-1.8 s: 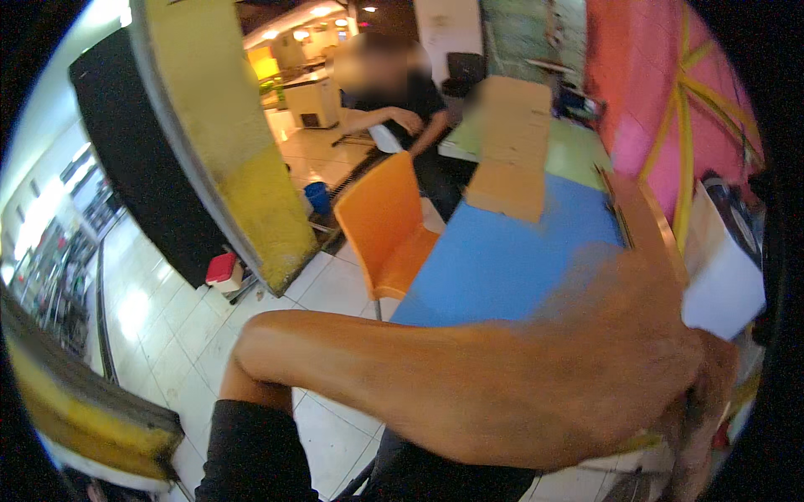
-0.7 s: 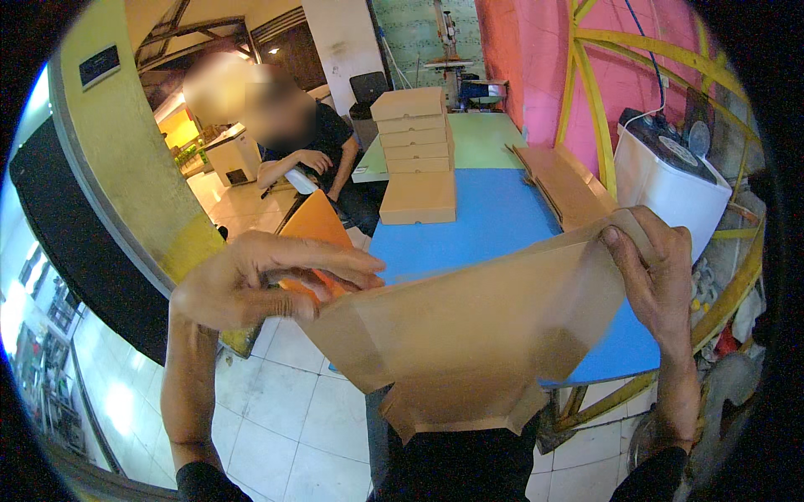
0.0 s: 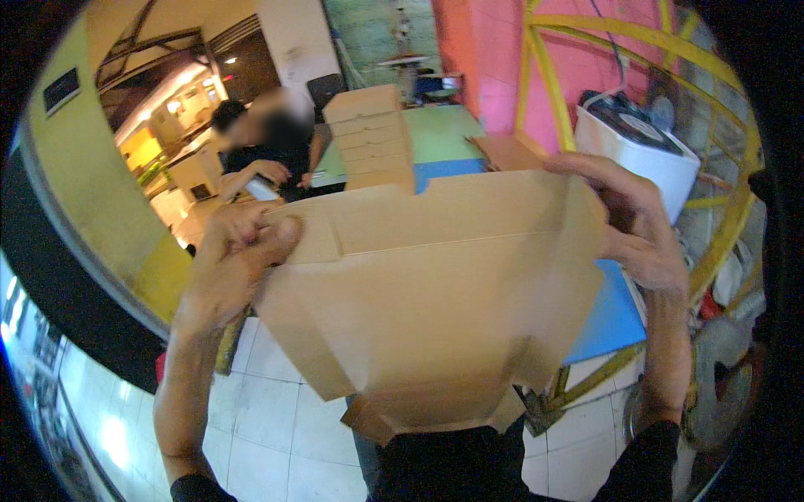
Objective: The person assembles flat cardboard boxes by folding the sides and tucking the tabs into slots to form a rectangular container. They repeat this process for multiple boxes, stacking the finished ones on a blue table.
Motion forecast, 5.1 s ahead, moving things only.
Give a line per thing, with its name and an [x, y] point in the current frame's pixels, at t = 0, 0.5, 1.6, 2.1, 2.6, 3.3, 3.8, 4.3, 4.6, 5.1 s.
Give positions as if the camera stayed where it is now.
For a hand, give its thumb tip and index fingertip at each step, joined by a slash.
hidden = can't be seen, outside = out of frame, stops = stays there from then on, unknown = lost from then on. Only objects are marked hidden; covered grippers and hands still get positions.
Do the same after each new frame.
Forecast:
brown cardboard box blank: [433, 307] [438, 317] [433, 309] [432, 305] [416, 295] [447, 306] [468, 326] [458, 341] [457, 344] [458, 359]
left hand: [295, 219]/[305, 233] [299, 228]/[307, 236] [316, 248]/[347, 241] [338, 272]/[363, 273] [339, 271]/[354, 267] [408, 308]/[412, 317] [419, 299]/[422, 306] [393, 315]/[406, 323] [401, 336]/[413, 343] [393, 376]/[406, 389]
right hand: [588, 245]/[554, 147] [528, 181]/[511, 193] [544, 226]/[519, 237] [531, 231]/[513, 241] [490, 265]/[481, 279] [517, 311]/[517, 303] [529, 283]/[522, 289] [511, 311]/[512, 326] [518, 309]/[510, 321] [523, 346]/[510, 353]

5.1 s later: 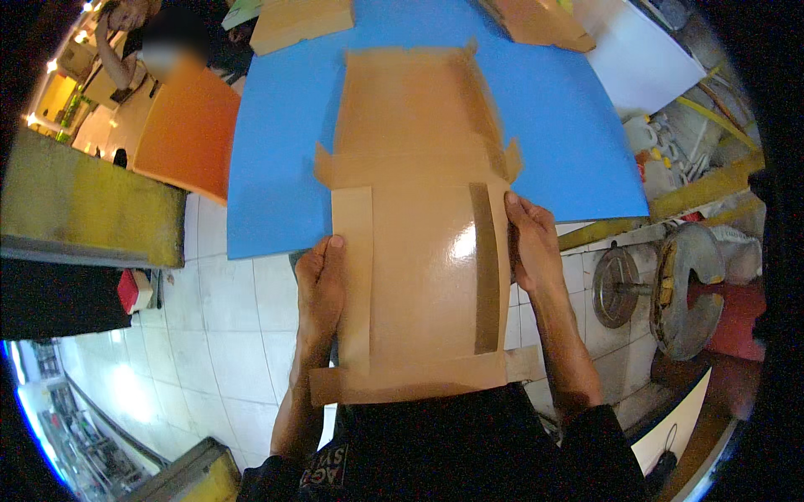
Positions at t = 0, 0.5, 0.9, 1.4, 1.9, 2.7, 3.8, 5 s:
brown cardboard box blank: [421, 207] [409, 208] [401, 195] [407, 177] [415, 175] [416, 170] [520, 157] [395, 199]
left hand: [335, 238]/[354, 252] [341, 272]/[358, 274] [349, 293]/[364, 293] [345, 282]/[362, 290] [338, 285]/[353, 291] [361, 312]/[374, 323] [469, 306]/[461, 234] [149, 184]/[151, 159]
right hand: [509, 194]/[491, 201] [492, 240]/[484, 254] [487, 277]/[484, 277] [486, 296]/[475, 256] [528, 265]/[508, 281] [503, 294]/[495, 301] [700, 254]/[696, 245] [626, 135]/[646, 96]

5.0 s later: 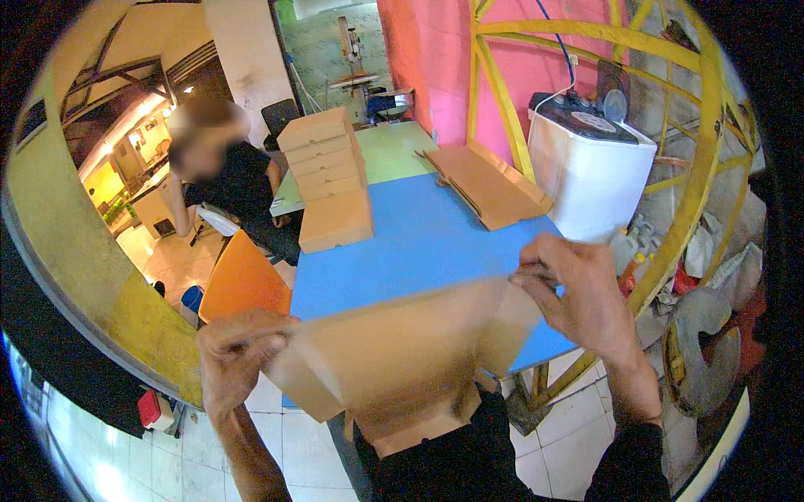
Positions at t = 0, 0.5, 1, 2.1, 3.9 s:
brown cardboard box blank: [408, 358] [401, 351] [411, 405] [344, 309] [355, 320]
left hand: [280, 336]/[283, 324] [340, 322]/[335, 305] [364, 346]/[342, 325] [171, 267]/[182, 274] outside/[263, 480]
right hand: [524, 295]/[530, 269] [478, 285]/[479, 242] [364, 334]/[378, 323] [565, 250]/[565, 217] outside

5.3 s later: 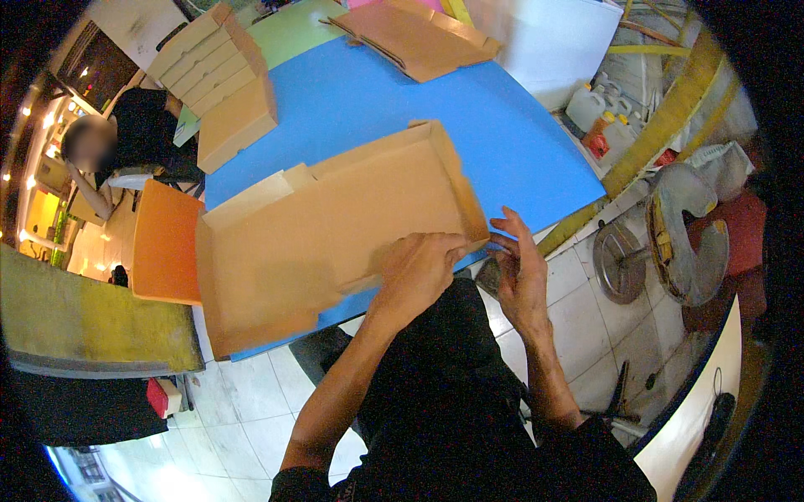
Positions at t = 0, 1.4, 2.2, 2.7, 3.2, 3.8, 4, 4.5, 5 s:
brown cardboard box blank: [333, 238] [361, 225] [336, 235] [390, 236] [342, 202] [346, 206] [343, 208] [356, 207] [363, 200]
left hand: [467, 254]/[461, 247] [476, 221]/[466, 231] [469, 218]/[462, 217] [497, 352]/[502, 343] [482, 333]/[478, 308] [425, 369]/[419, 364] [405, 341]/[400, 337] [402, 322]/[391, 332] [399, 316]/[391, 322]
right hand: [498, 255]/[505, 215] [485, 246]/[498, 234] [526, 221]/[528, 211] [541, 230]/[548, 210] [475, 276]/[473, 243] [445, 309]/[434, 286] [433, 305]/[427, 281] [419, 326]/[421, 298] [415, 321]/[420, 291]

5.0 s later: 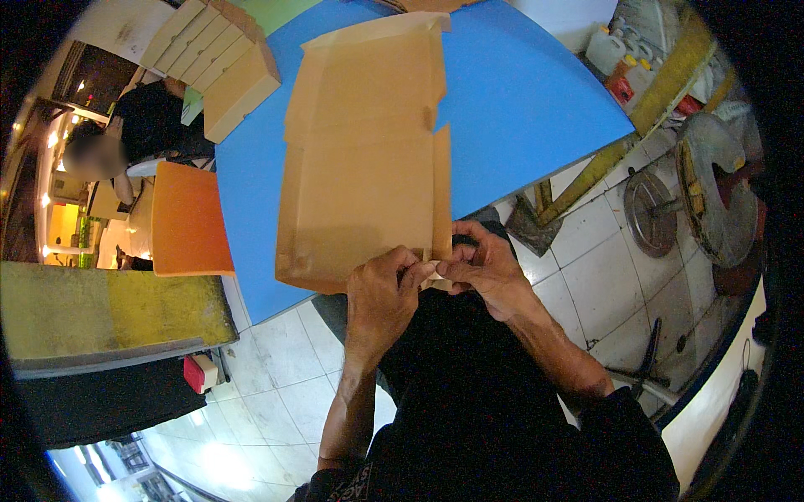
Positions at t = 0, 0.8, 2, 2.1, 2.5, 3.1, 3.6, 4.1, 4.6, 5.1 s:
brown cardboard box blank: [367, 138] [358, 136] [337, 194] [333, 191] [361, 180] [350, 178] [350, 176] [343, 179] [345, 178] [367, 140]
left hand: [419, 262]/[411, 269] [421, 249]/[414, 252] [452, 232]/[462, 210] [464, 219]/[473, 198] [539, 172]/[530, 160] [543, 152]/[531, 142] [540, 155]/[528, 148] [533, 157]/[522, 150] [530, 177]/[519, 163] [510, 269]/[506, 251]
right hand: [437, 267]/[441, 235] [425, 258]/[431, 223] [524, 194]/[528, 172] [521, 189]/[526, 157] [523, 179]/[542, 153] [538, 164]/[541, 147] [530, 163]/[534, 142] [524, 156]/[528, 136] [547, 124]/[554, 102] [501, 188]/[502, 157]

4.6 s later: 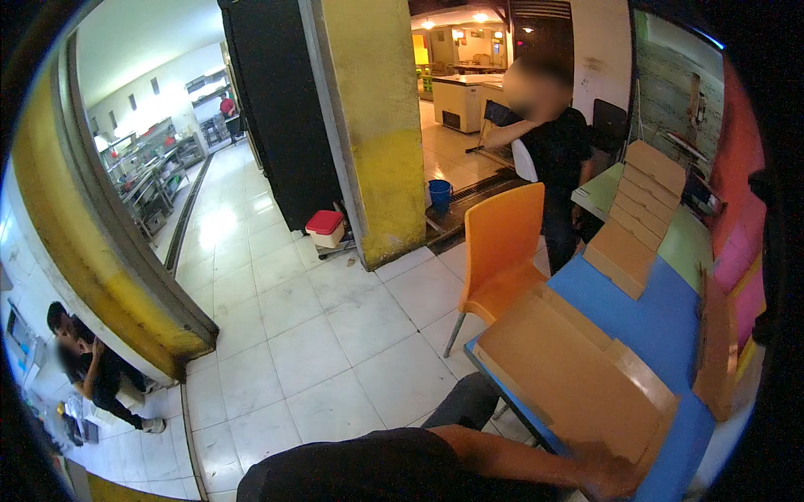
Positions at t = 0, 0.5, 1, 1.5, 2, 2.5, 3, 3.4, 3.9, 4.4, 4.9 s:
brown cardboard box blank: [580, 383] [618, 396] [609, 400] [612, 396] [615, 396] [616, 394] [617, 394] [618, 395] [615, 392] [608, 407] [583, 404]
left hand: outside/[613, 499] outside outside [579, 497]/[582, 486] [584, 495]/[583, 489] [588, 492]/[586, 488] [592, 488]/[588, 486] [578, 493]/[582, 489] [581, 486]/[588, 474] [576, 381]/[578, 356] [554, 393]/[549, 379]
right hand: outside/[654, 498] [597, 497]/[615, 487] [585, 496]/[602, 486] [576, 501]/[593, 490] [577, 496]/[595, 484] [584, 495]/[597, 486] [586, 491]/[597, 483] [584, 494]/[603, 483] [587, 484]/[603, 476] [634, 455]/[647, 448] [606, 443]/[624, 428]

